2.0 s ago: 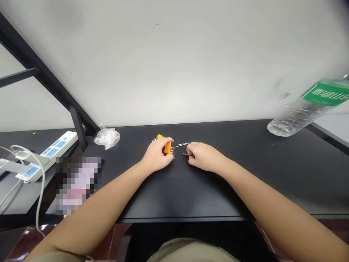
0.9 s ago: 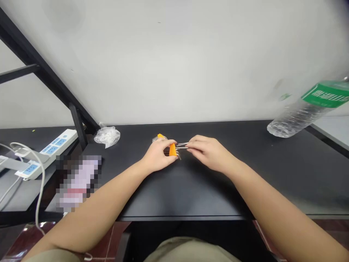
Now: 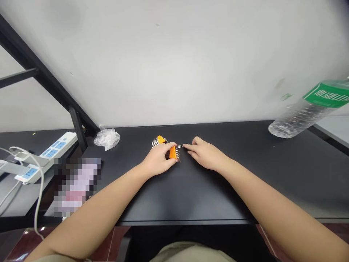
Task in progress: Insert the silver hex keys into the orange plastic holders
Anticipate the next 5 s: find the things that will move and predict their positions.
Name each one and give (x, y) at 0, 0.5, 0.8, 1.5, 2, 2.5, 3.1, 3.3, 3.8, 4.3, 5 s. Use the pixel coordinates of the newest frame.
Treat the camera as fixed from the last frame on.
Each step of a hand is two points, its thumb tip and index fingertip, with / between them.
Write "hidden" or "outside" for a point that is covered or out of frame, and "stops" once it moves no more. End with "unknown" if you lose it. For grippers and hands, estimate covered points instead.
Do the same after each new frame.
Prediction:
thin silver hex key: hidden (182, 145) (182, 145) (182, 145) (182, 145) (182, 145) (182, 145) (182, 145) hidden hidden (188, 153)
right hand: (191, 152)/(185, 147) (194, 152)/(194, 156) (193, 150)/(192, 153) (190, 152)/(186, 155) (189, 156)/(181, 158) (192, 153)/(189, 154) (191, 150)/(188, 154) (190, 150)/(187, 154) (187, 153)/(181, 154) (186, 151)/(183, 153) (197, 157)/(197, 158)

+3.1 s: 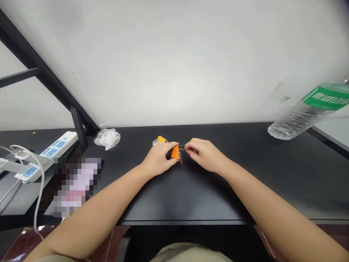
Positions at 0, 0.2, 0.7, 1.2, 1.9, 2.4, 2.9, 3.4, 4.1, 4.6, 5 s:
thin silver hex key: (182, 146) (182, 146) hidden hidden (188, 153) (183, 151) stops
right hand: (191, 151)/(188, 154) (190, 150)/(187, 154) (187, 154)/(181, 154) (186, 151)/(183, 153) (197, 157)/(197, 158) (193, 156)/(191, 157) (191, 152)/(190, 155) (192, 150)/(189, 154) (191, 149)/(188, 152) (189, 151)/(186, 155) (182, 150)/(185, 153)

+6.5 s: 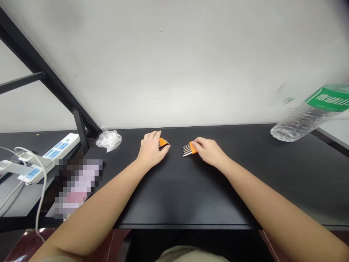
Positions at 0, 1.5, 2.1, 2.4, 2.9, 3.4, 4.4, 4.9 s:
orange plastic hex key holder: (162, 142) (180, 155) (173, 147) stops
bunch of silver hex keys: hidden (190, 151) (183, 159) (180, 163) (187, 167) (186, 168) (181, 169) (181, 171)
left hand: (170, 147)/(164, 134) (181, 162)/(182, 152) (176, 154)/(174, 146) stops
right hand: (193, 143)/(193, 148) (193, 137)/(194, 138) (186, 170)/(183, 172) (182, 165)/(180, 164) (201, 173)/(200, 176) (195, 176)/(193, 177) (186, 173)/(189, 179) (189, 172)/(192, 177)

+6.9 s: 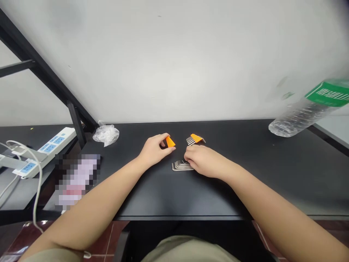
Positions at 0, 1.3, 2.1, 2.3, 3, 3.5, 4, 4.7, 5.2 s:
orange plastic hex key holder: (170, 142) (166, 141) (171, 145) (173, 146) (171, 144) (169, 141) (173, 147) (173, 149) (170, 145)
bunch of silver hex keys: (182, 165) (181, 156) stops
large silver hex key: hidden (184, 151) (185, 145) (186, 147) (178, 148) (176, 147) hidden hidden hidden
large silver hex key: hidden hidden hidden hidden hidden (180, 162) (186, 141) (180, 148) (178, 145)
left hand: (174, 149)/(172, 140) (168, 147)/(170, 137) (174, 152)/(173, 140) (175, 154)/(174, 142) (174, 152)/(173, 140) (172, 148)/(171, 136) (175, 154)/(174, 142) (177, 157)/(174, 145) (173, 152)/(170, 140)
right hand: (189, 161)/(189, 165) (194, 156)/(194, 158) (183, 147)/(182, 145) (180, 150)/(179, 149) (180, 156)/(180, 152) (191, 162)/(190, 164) (185, 145)/(186, 142) (184, 149)/(180, 150) (186, 147)/(179, 144)

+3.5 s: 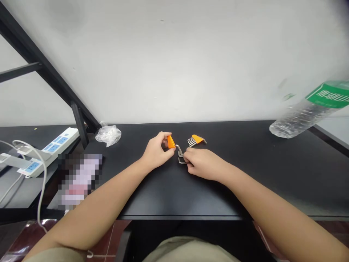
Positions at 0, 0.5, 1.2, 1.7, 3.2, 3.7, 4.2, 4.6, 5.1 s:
orange plastic hex key holder: (171, 142) (175, 147) (175, 149) (172, 145) (171, 143) (176, 147) (176, 147) (176, 148) (172, 143)
large silver hex key: (182, 162) (188, 141) (183, 149) (180, 145) hidden hidden hidden hidden hidden
medium silver hex key: hidden hidden hidden hidden (184, 151) (184, 143) (184, 145) (184, 145) (181, 141)
left hand: (174, 149)/(173, 136) (177, 155)/(176, 142) (178, 157)/(176, 146) (175, 152)/(172, 140) (172, 150)/(176, 135) (176, 154)/(179, 140) (177, 154)/(179, 141) (177, 155)/(179, 141) (175, 150)/(173, 137)
right hand: (193, 162)/(192, 164) (188, 145)/(188, 143) (186, 150)/(182, 151) (188, 147)/(181, 145) (192, 158)/(188, 157) (187, 146)/(185, 144) (187, 147)/(184, 145) (185, 148)/(182, 146) (185, 149)/(182, 140)

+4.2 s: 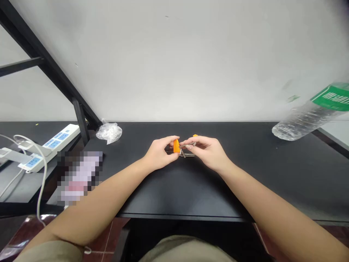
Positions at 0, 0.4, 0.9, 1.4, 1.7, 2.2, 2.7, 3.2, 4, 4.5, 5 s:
medium silver hex key: hidden hidden hidden (183, 156) (183, 160) (192, 138) (185, 143) (184, 145) hidden hidden hidden
left hand: (177, 154)/(180, 140) (177, 155)/(180, 140) (175, 149)/(174, 136) (174, 149)/(174, 136) (174, 150)/(174, 136) (176, 153)/(178, 138) (178, 155)/(180, 141) (177, 153)/(178, 139) (176, 152)/(182, 139) (176, 151)/(180, 134) (174, 150)/(178, 134)
right hand: (187, 146)/(184, 144) (186, 147)/(182, 145) (185, 148)/(182, 139) (190, 156)/(187, 155) (192, 162)/(190, 164) (193, 143)/(191, 143) (189, 145)/(185, 143) (183, 146)/(180, 143) (190, 158)/(189, 159) (197, 156)/(194, 160) (196, 155)/(196, 159)

